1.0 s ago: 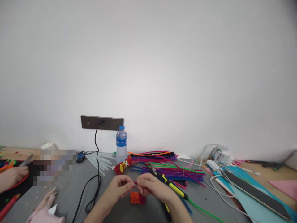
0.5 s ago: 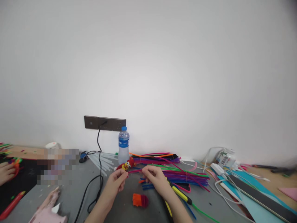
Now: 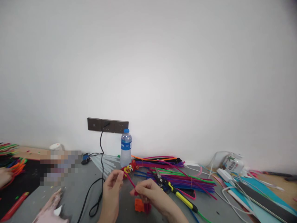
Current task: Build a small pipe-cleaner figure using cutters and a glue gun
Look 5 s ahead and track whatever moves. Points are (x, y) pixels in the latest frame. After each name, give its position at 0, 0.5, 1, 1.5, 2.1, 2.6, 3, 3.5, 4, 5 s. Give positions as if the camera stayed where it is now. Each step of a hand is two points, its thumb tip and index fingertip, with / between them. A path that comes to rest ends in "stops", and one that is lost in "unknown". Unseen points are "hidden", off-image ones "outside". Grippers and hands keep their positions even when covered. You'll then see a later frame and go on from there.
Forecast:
short magenta pipe cleaner: (132, 183) (135, 179) (131, 191) (140, 184) (139, 187) (134, 185) (138, 178) (141, 185) (139, 184) (134, 183)
left hand: (122, 172)/(122, 175) (134, 177)/(129, 186) (130, 176)/(129, 182) (133, 175)/(134, 181) (138, 188)/(132, 192) (131, 179)/(129, 185) (133, 175)/(132, 177) (140, 190)/(138, 193) (140, 189)/(136, 196) (132, 174)/(131, 183)
right hand: (134, 186)/(131, 197) (137, 181)/(135, 181) (132, 182)/(133, 188) (138, 179)/(141, 186) (141, 186)/(144, 187) (134, 185)/(136, 191) (138, 174)/(139, 184) (141, 176)/(144, 181) (139, 178)/(143, 181) (133, 188)/(136, 191)

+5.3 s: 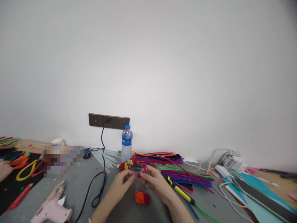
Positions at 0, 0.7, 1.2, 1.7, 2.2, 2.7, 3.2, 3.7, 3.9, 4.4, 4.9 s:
short magenta pipe cleaner: (142, 171) (139, 175) (136, 177) (135, 179) (137, 180) (135, 183) (138, 174) (140, 172) (140, 172) (140, 172) (141, 169)
left hand: (136, 176)/(137, 178) (134, 176)/(135, 167) (132, 174)/(134, 172) (133, 175)/(134, 172) (134, 172)/(135, 173) (136, 173)/(132, 181) (136, 173)/(137, 175) (137, 179)/(136, 179) (137, 180)/(137, 180) (137, 179)/(137, 182) (129, 167)/(133, 171)
right hand: (139, 174)/(142, 175) (137, 178)/(141, 178) (133, 184)/(138, 181) (133, 183)/(137, 180) (135, 178)/(139, 180) (133, 180)/(138, 183) (139, 170)/(141, 174) (141, 169)/(143, 173) (141, 169)/(143, 173) (141, 169)/(144, 173) (143, 168)/(147, 170)

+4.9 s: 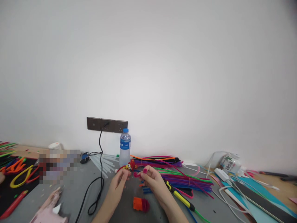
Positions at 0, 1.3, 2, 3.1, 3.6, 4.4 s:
short magenta pipe cleaner: (140, 173) (137, 181) (142, 176) (139, 171) (138, 171) (141, 173)
orange and magenta pipe-cleaner figure: (140, 204) (140, 204) (140, 204) (132, 171) (132, 172) (125, 167)
left hand: (127, 171)/(131, 176) (132, 182)/(133, 185) (138, 198)/(139, 191) (133, 178)/(131, 174) (132, 178)/(130, 174) (124, 167)/(126, 168)
right hand: (141, 172)/(145, 174) (141, 175)/(145, 183) (145, 175)/(147, 174) (143, 169)/(145, 170) (142, 171)/(143, 171) (144, 174)/(148, 174)

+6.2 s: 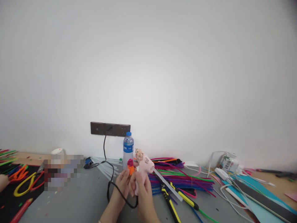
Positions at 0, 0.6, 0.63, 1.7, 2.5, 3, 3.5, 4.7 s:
pink glue gun: (144, 165) (150, 170) (150, 171) (149, 172) (151, 171) stops
right hand: (135, 172)/(132, 175) (151, 176)/(145, 183) (150, 177)/(145, 184) (150, 177)/(146, 185) (151, 175)/(147, 183) stops

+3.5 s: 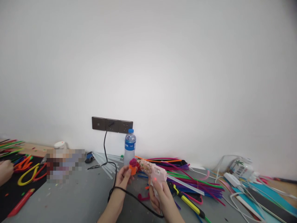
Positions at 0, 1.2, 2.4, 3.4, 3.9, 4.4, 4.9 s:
orange and magenta pipe-cleaner figure: (133, 167) (134, 167) (137, 173) (135, 170) (133, 170) (133, 170) (139, 177)
pink glue gun: (154, 172) (153, 172) (159, 171) (154, 173) (151, 173) (153, 173) (78, 174)
left hand: (131, 168)/(132, 167) (131, 168)/(131, 168) (135, 172)/(137, 175) (132, 169)/(134, 172) (131, 169)/(132, 170) (131, 169)/(133, 170) (137, 176)/(138, 178)
right hand: (153, 178)/(149, 185) (151, 178)/(149, 186) (157, 177)/(150, 181) (153, 177)/(148, 181) (149, 180)/(146, 183) (148, 180)/(145, 178) (74, 201)/(86, 177)

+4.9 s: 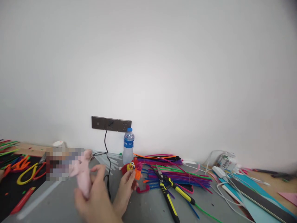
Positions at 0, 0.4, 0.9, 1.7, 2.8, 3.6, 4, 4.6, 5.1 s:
short magenta pipe cleaner: (143, 190) (143, 190) (143, 188) (143, 186) (152, 167) (148, 171) stops
orange and magenta pipe-cleaner figure: (138, 172) (138, 170) (134, 166) (136, 167) (141, 175) (142, 176) stops
pink glue gun: (82, 170) (69, 196) (71, 203) stops
left hand: (137, 171)/(137, 173) (137, 170)/(134, 174) (133, 167)/(130, 170) (134, 168)/(133, 170) (142, 174)/(139, 177) stops
right hand: (79, 195)/(89, 173) (74, 210)/(77, 194) (125, 184)/(124, 187) (149, 190)/(147, 188) (155, 167)/(155, 167) (149, 171)/(152, 171) stops

